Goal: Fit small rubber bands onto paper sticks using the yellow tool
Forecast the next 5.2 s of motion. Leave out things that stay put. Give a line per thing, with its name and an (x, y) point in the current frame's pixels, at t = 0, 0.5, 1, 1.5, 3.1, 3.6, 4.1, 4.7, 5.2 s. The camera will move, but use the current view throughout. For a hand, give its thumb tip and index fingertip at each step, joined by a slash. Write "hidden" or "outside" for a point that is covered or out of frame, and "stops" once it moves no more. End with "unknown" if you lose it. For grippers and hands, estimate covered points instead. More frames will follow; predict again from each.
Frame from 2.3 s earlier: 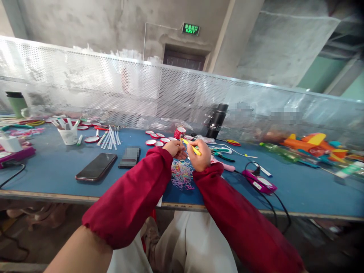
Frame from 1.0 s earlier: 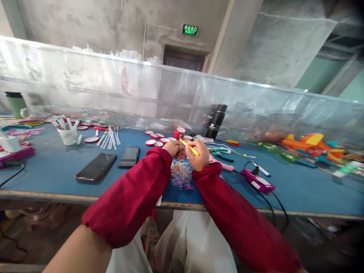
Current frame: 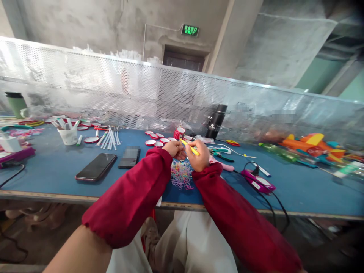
paper stick with rubber bands: (180, 143) (180, 142) (180, 143) (180, 143) (181, 127) (178, 125) (180, 133) (181, 144) (181, 144)
left hand: (183, 148)/(184, 149) (185, 148)/(185, 149) (183, 148)/(184, 149) (184, 148)/(186, 149) (186, 124)/(188, 129) (184, 122)/(185, 127) (184, 135)/(188, 137) (185, 148)/(187, 150) (185, 147)/(187, 150)

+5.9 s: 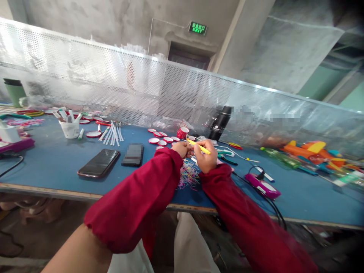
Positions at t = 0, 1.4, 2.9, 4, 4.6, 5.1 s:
yellow pen-shaped tool: (199, 147) (199, 147) (199, 147) (211, 142) (204, 142) (202, 140)
right hand: (196, 145)/(197, 145) (196, 146)/(197, 146) (196, 146)/(196, 146) (204, 140)/(205, 139) (200, 138)/(197, 138) (198, 135)/(198, 139)

